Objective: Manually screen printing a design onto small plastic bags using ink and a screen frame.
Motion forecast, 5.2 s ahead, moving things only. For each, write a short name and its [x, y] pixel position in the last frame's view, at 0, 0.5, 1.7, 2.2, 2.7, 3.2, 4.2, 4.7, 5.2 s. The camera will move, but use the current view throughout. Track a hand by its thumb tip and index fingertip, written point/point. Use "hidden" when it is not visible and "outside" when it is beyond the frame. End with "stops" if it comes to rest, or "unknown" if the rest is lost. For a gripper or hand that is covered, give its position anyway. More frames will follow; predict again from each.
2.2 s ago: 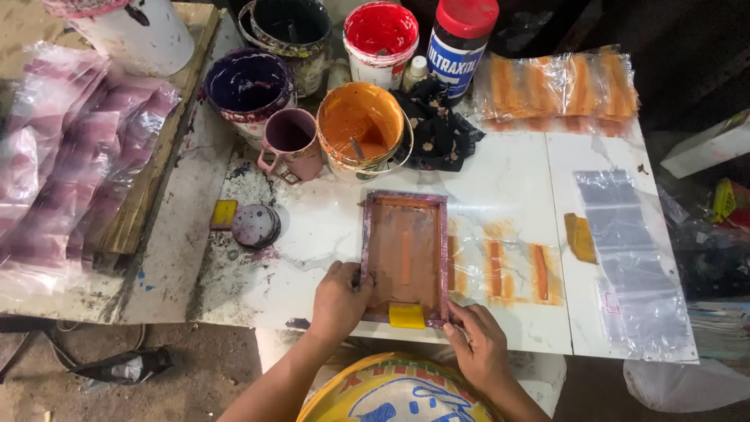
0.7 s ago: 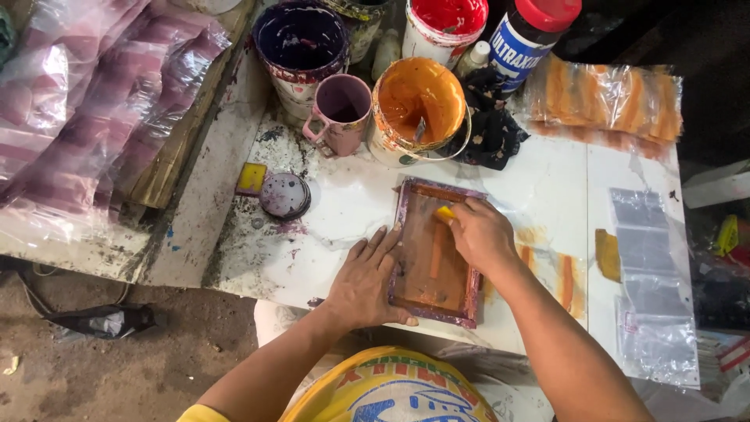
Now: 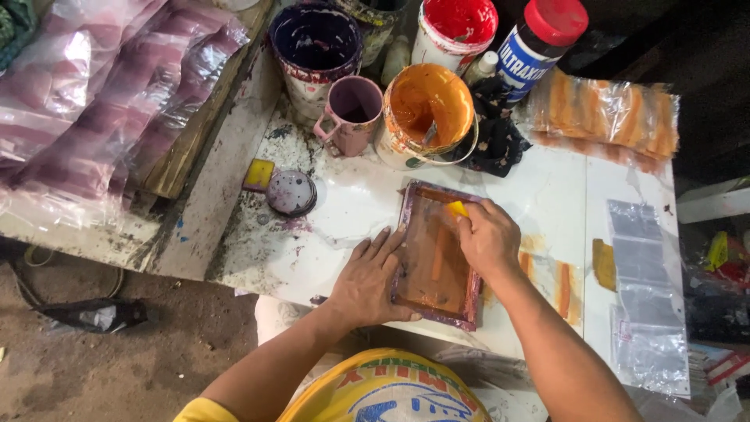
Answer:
yellow squeegee: [456, 209] [461, 206] [417, 277] [445, 223] [445, 207] [427, 287] [427, 275] [419, 231] [419, 305]
right hand: [460, 217]/[464, 214] [468, 214]/[469, 211] [416, 287]/[417, 286] [447, 230]/[451, 224] [452, 216]/[453, 212] [436, 294]/[434, 289] [436, 282]/[437, 279] [426, 236]/[423, 235] [431, 297]/[433, 302]

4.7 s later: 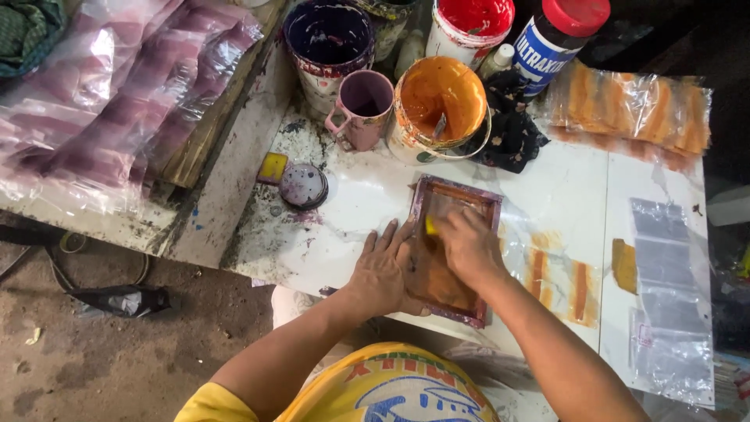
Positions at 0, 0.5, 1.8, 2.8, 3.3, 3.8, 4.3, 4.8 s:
yellow squeegee: [431, 225] [427, 298] [457, 212] [445, 280] [451, 209] [435, 283] [463, 207] [466, 204]
right hand: [438, 230]/[436, 229] [440, 290]/[443, 295] [460, 225]/[462, 218] [456, 287]/[448, 275] [458, 213]/[460, 218] [442, 293]/[440, 285] [465, 217]/[471, 214] [465, 213]/[470, 214]

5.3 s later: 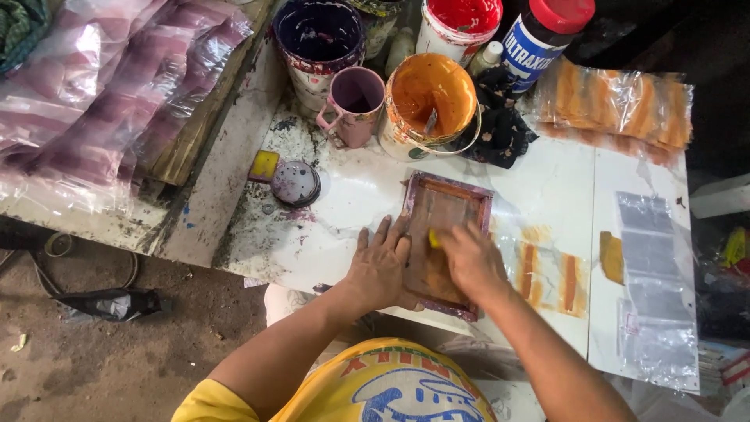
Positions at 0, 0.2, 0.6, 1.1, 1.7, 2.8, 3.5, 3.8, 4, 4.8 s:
yellow squeegee: [435, 238] [424, 287] [458, 212] [449, 204] [431, 198] [444, 207] [444, 233] [449, 207] [449, 204] [448, 250]
left hand: [421, 309]/[406, 246] [421, 311]/[405, 247] [418, 309]/[405, 244] [420, 308]/[406, 243] [421, 308]/[411, 225] [421, 309]/[409, 229] stops
right hand: [445, 244]/[440, 245] [445, 288]/[430, 285] [455, 223]/[459, 217] [450, 214]/[456, 217] [440, 201]/[435, 206] [452, 211]/[449, 210] [439, 248]/[441, 247] [454, 214]/[455, 207] [454, 213]/[456, 208] [455, 260]/[452, 261]

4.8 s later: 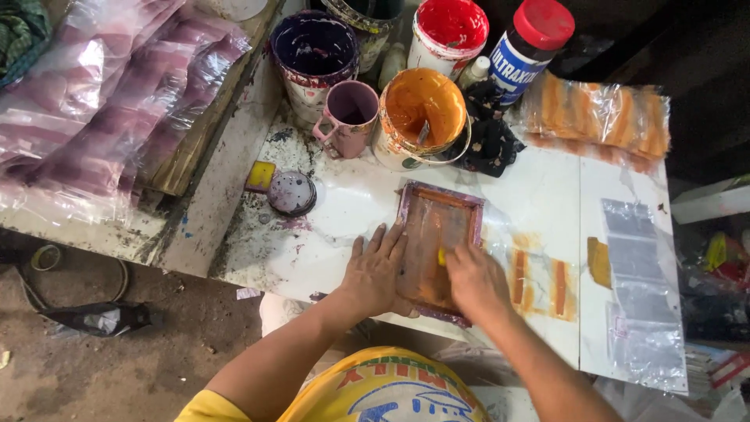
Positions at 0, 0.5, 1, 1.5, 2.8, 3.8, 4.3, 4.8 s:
yellow squeegee: [443, 256] [437, 248] [433, 236] [425, 272] [419, 223] [437, 221] [425, 277] [446, 210]
right hand: [450, 265]/[448, 266] [439, 264]/[440, 260] [442, 243]/[438, 238] [424, 286]/[427, 286] [426, 224]/[423, 227] [443, 229]/[442, 224] [428, 290]/[430, 290] [445, 217]/[452, 216]

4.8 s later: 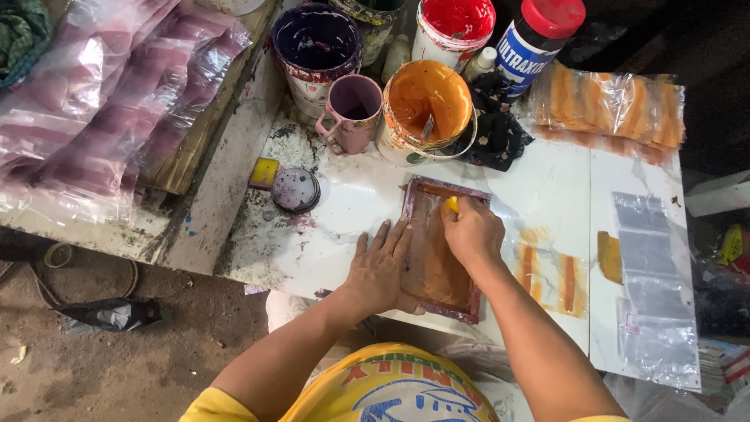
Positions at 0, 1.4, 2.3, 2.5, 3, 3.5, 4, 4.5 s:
yellow squeegee: [451, 205] [451, 236] [441, 206] [434, 260] [436, 249] [453, 208] [433, 196] [431, 297]
right hand: [449, 212]/[457, 211] [457, 243]/[460, 246] [446, 210]/[443, 205] [441, 268]/[436, 265] [429, 259]/[435, 256] [453, 218]/[458, 212] [441, 199]/[438, 196] [439, 294]/[438, 297]

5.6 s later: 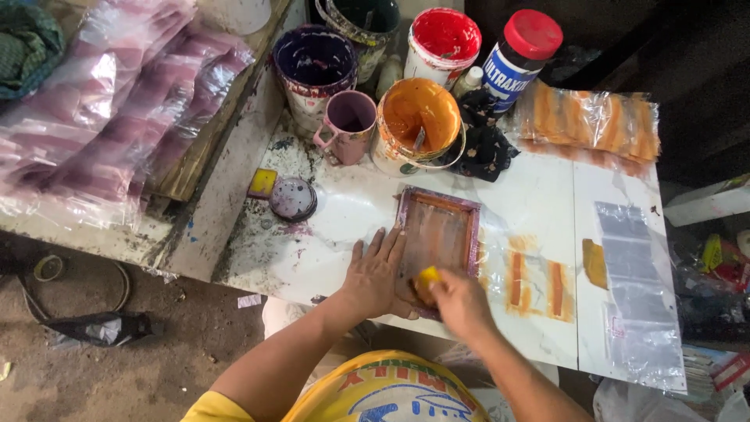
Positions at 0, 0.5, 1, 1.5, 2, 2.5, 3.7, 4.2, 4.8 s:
yellow squeegee: [428, 279] [439, 218] [443, 218] [443, 232] [438, 261] [419, 246] [421, 303] [428, 310] [428, 310]
clear plastic bag strip with orange stripes: [505, 278] [505, 278] [505, 278] [505, 278] [505, 278] [505, 278] [505, 278] [505, 278] [526, 264]
left hand: [414, 319]/[402, 237] [416, 318]/[403, 234] [415, 319]/[404, 237] [413, 318]/[402, 237] [413, 319]/[401, 238] [415, 317]/[402, 237] [416, 320]/[400, 235] [392, 271]/[374, 221] [402, 244]/[387, 249]
right hand: [426, 297]/[427, 291] [438, 226]/[446, 223] [446, 226]/[449, 225] [450, 239]/[452, 241] [440, 272]/[441, 266] [426, 247]/[425, 252] [434, 309]/[427, 302] [490, 324]/[494, 304] [568, 317]/[575, 303]

